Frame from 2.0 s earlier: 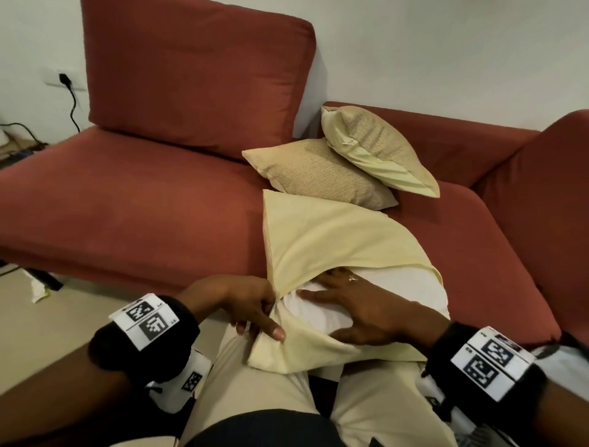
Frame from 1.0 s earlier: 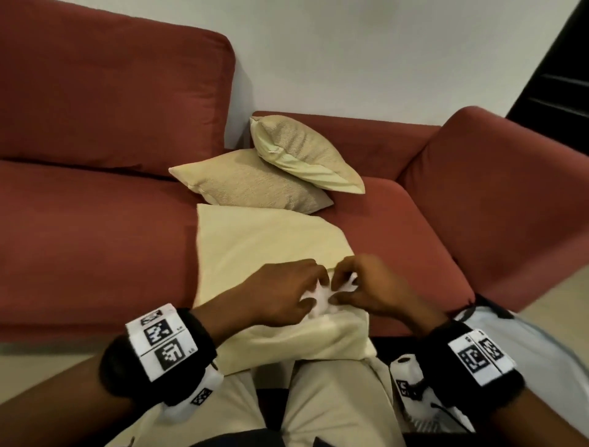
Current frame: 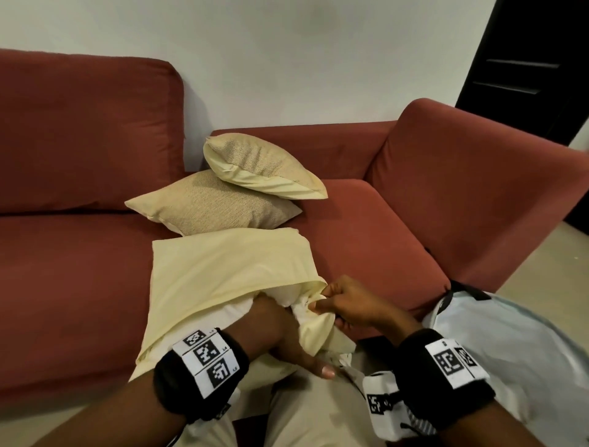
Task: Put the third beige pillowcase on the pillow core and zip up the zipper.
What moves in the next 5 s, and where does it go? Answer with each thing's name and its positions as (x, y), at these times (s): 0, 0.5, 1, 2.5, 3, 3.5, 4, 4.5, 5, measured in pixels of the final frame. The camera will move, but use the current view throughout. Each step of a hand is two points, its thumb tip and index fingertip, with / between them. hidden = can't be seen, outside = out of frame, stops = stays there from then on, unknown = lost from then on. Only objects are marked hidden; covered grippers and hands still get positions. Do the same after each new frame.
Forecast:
beige pillowcase with zipper: (235, 300) (237, 307) (237, 299) (232, 291) (251, 303) (254, 305) (237, 308) (238, 305) (308, 252)
white pillow core: (230, 315) (228, 325) (224, 308) (215, 299) hidden hidden hidden hidden hidden
left hand: (335, 367)/(308, 314) (330, 346)/(315, 311) (311, 308)/(308, 294) (300, 279)/(300, 287) (251, 298)/(246, 309) (240, 310)/(235, 323) (148, 345)/(135, 366) (167, 331)/(140, 367) (290, 164)/(295, 182)
right hand: (310, 306)/(323, 316) (338, 330)/(337, 322) (316, 291)/(326, 294) (298, 290)/(300, 290) (321, 297)/(314, 288) (274, 314)/(279, 306) (214, 328)/(222, 320) (217, 331)/(228, 317) (320, 240)/(326, 205)

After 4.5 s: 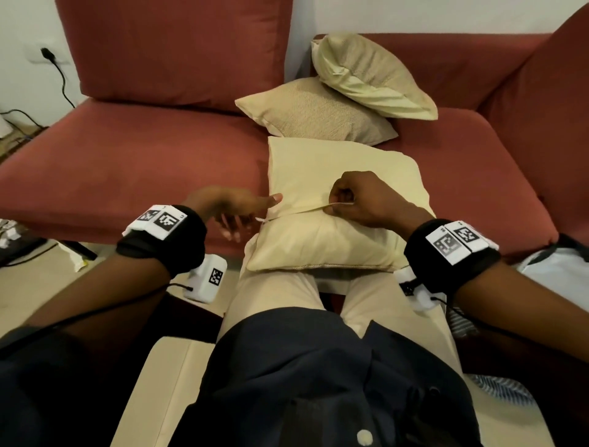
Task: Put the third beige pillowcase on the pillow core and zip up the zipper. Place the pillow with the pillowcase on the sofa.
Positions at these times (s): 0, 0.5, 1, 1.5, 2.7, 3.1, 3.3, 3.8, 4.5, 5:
beige pillowcase with zipper: (331, 205) (416, 161) (524, 130) (510, 178) (551, 129) (555, 130) (565, 133) stops
beige pillow: (370, 77) (370, 77) (370, 77) (370, 77) (370, 77) (370, 77) (370, 77) (364, 65) outside (487, 34)
left hand: (283, 203)/(259, 227) (442, 46)/(442, 68) (498, 117)/(496, 92) (468, 126)/(445, 131) (559, 71)/(525, 99) (534, 74)/(512, 91) (498, 48)/(493, 52) (356, 33)/(317, 59) (423, 13)/(419, 8) (451, 53)/(446, 51)
right hand: (325, 211)/(333, 204) (446, 141)/(465, 102) (579, 123)/outside (585, 152)/outside outside outside (509, 61)/(514, 53) (394, 59)/(402, 69) outside/(516, 2) (511, 50)/(524, 64)

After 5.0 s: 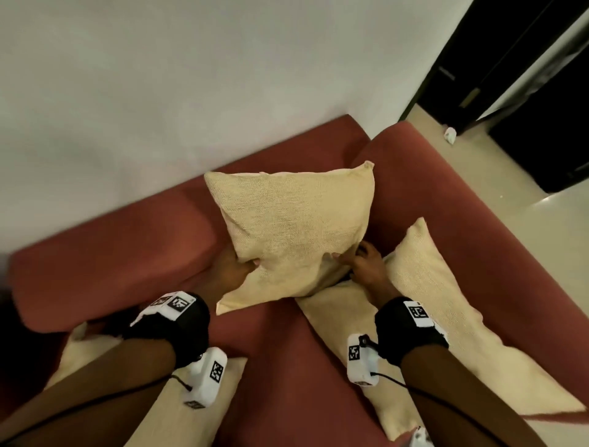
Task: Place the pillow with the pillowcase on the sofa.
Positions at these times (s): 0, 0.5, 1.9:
beige pillow: (156, 396) (156, 396) (122, 311)
left hand: (259, 260)/(248, 236) (132, 358)/(119, 346) (82, 347)/(59, 339)
right hand: (330, 254)/(347, 242) (210, 352)/(244, 315) (162, 313)/(197, 252)

